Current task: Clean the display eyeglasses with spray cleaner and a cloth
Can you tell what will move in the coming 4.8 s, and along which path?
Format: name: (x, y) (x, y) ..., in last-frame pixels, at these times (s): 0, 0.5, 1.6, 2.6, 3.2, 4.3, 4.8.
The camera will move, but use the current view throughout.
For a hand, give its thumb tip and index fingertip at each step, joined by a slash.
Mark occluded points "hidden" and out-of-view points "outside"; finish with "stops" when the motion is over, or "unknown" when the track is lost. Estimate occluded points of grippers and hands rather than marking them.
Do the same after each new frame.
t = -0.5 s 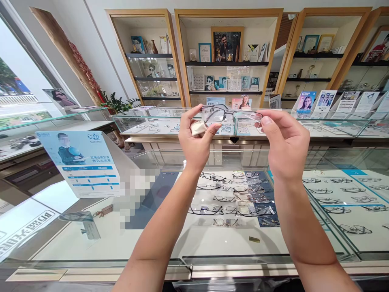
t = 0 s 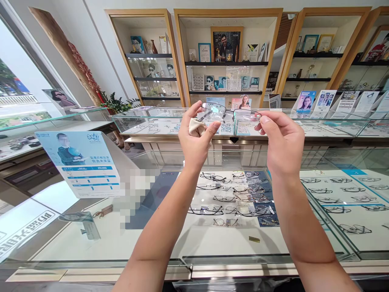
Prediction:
thin dark-rimmed eyeglasses: (231, 114) (228, 117) (236, 133) (239, 134) (231, 126) (213, 195) (211, 197)
cream cleaning cloth: (196, 127) (196, 125) (205, 129) (194, 124) (216, 134) (210, 188) (210, 188)
left hand: (219, 124)/(203, 103) (219, 122)/(205, 103) (226, 131)/(224, 119) (209, 115)/(208, 121) (237, 131)/(229, 139) (209, 194)/(208, 195) (210, 194)/(209, 195)
right hand: (261, 117)/(255, 116) (256, 123)/(250, 117) (240, 132)/(241, 136) (240, 134)/(243, 136) (231, 136)/(227, 138) (251, 164)/(257, 172) (249, 165)/(255, 174)

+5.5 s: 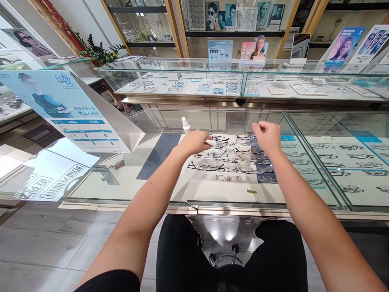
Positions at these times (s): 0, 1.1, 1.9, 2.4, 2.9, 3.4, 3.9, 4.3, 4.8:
thin metal eyeglasses with tag: (210, 144) (230, 134) (231, 132) (231, 132) (232, 131) (227, 126) (232, 132) stops
cream cleaning cloth: (208, 143) (212, 133) (214, 134) (215, 134) (215, 134) (212, 132) (217, 136) stops
left hand: (208, 146)/(207, 148) (230, 136)/(223, 137) (232, 134)/(226, 136) (235, 137)/(228, 137) (235, 134)/(226, 138) (222, 133)/(220, 135) (233, 137)/(226, 139) stops
right hand: (254, 125)/(260, 135) (241, 131)/(242, 134) (235, 138)/(241, 136) (230, 137)/(236, 137) (231, 136)/(238, 138) (252, 124)/(252, 125) (232, 131)/(235, 135) (235, 130)/(238, 133) (237, 131)/(243, 125)

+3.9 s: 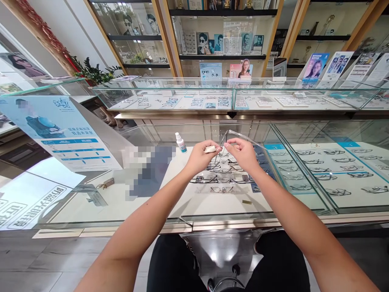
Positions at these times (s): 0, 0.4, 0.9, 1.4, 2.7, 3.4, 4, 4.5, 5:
thin metal eyeglasses with tag: (224, 144) (222, 143) (222, 143) (216, 142) (207, 132) (210, 135) (217, 137) (224, 143) (236, 137)
cream cleaning cloth: (210, 149) (207, 148) (206, 149) (199, 144) hidden hidden (198, 147) (203, 149) (150, 132)
left hand: (224, 149)/(219, 152) (223, 147)/(217, 149) (223, 149)/(217, 150) (217, 142)/(211, 144) (208, 136)/(203, 138) (212, 140)/(207, 141) (219, 141)/(213, 144) (227, 149)/(221, 150) (165, 127)/(162, 126)
right hand: (223, 144)/(226, 147) (226, 143)/(229, 145) (228, 144)/(233, 137) (232, 146)/(234, 138) (252, 128)/(253, 122) (250, 129)/(247, 127) (226, 144)/(227, 141) (217, 153)/(217, 155) (227, 143)/(225, 140)

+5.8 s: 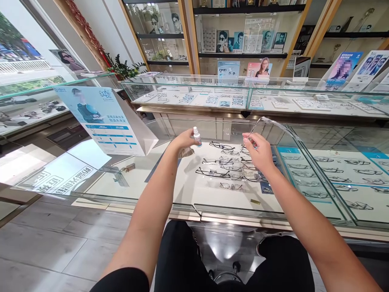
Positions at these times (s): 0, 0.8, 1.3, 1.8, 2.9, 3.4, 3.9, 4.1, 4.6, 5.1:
thin metal eyeglasses with tag: (253, 133) (248, 131) (239, 136) (233, 140) (246, 133) (246, 134) (246, 135) (246, 134) (246, 133) (248, 131)
cream cleaning cloth: (186, 152) (186, 152) (186, 152) (186, 152) (186, 152) (186, 152) (181, 152) (181, 151) (175, 124) (223, 136)
small white spray bottle: (197, 136) (217, 131) (221, 138) (225, 141) (201, 127) (199, 133) stops
left hand: (200, 144)/(197, 136) (218, 134)/(217, 130) (217, 120)/(221, 146) (228, 131)/(225, 149) (204, 132)/(203, 130) (205, 139)/(202, 135) (186, 151)/(184, 147) (186, 148)/(184, 146) (164, 114)/(165, 116) (215, 118)/(208, 129)
right hand: (245, 139)/(241, 137) (243, 138)/(237, 138) (240, 141)/(232, 146) (236, 147)/(227, 153) (246, 135)/(237, 138) (246, 137)/(238, 139) (245, 137)/(237, 139) (246, 138)/(237, 140) stops

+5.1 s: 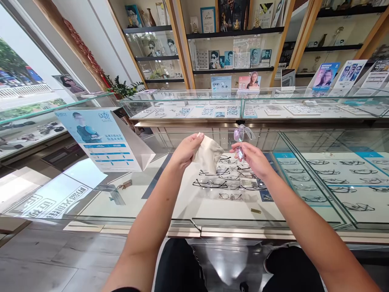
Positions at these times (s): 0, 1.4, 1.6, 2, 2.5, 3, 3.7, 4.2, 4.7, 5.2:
thin metal eyeglasses with tag: (240, 141) (240, 143) (239, 143) (239, 143) (239, 144) (237, 143) (239, 145) (234, 149) (233, 149) (230, 154)
cream cleaning cloth: (208, 153) (232, 158) (233, 159) (232, 162) (233, 160) (233, 159) (233, 160) (227, 160) (227, 159) (225, 151)
left hand: (209, 131)/(203, 142) (237, 153)/(231, 157) (236, 151)/(230, 154) (240, 154)/(232, 162) (239, 156)/(235, 158) (240, 158)/(239, 157) (231, 148)/(230, 158) (231, 146)/(225, 157) (231, 147)/(225, 158) (224, 141)/(226, 152)
right hand: (240, 145)/(232, 148) (238, 146)/(230, 150) (236, 148)/(229, 152) (236, 148)/(231, 155) (237, 149)/(230, 151) (236, 149)/(227, 151) (239, 148)/(233, 150) (235, 152)/(229, 157) (234, 153)/(229, 158) (232, 155)/(228, 163)

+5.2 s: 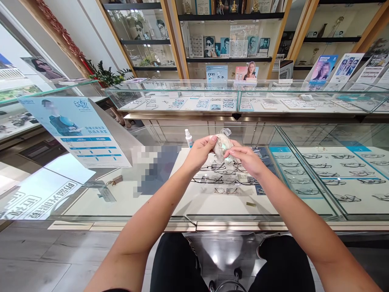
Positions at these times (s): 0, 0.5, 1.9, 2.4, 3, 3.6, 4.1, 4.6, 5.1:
cream cleaning cloth: (221, 147) (221, 146) (220, 150) (221, 151) (222, 147) (220, 147) (219, 147) (218, 147) (216, 153)
left hand: (220, 135)/(221, 147) (228, 148)/(225, 142) (220, 136)/(221, 149) (223, 139)/(223, 149) (232, 154)/(228, 147) (232, 149)/(227, 147) (234, 149)/(225, 147) (233, 147)/(224, 149) (222, 138)/(219, 151)
right hand: (228, 150)/(224, 158) (228, 151)/(226, 161) (226, 154)/(222, 162) (225, 156)/(222, 165) (226, 155)/(224, 164) (226, 152)/(225, 162) (226, 152)/(225, 161) (224, 155)/(222, 164) (224, 156)/(225, 166)

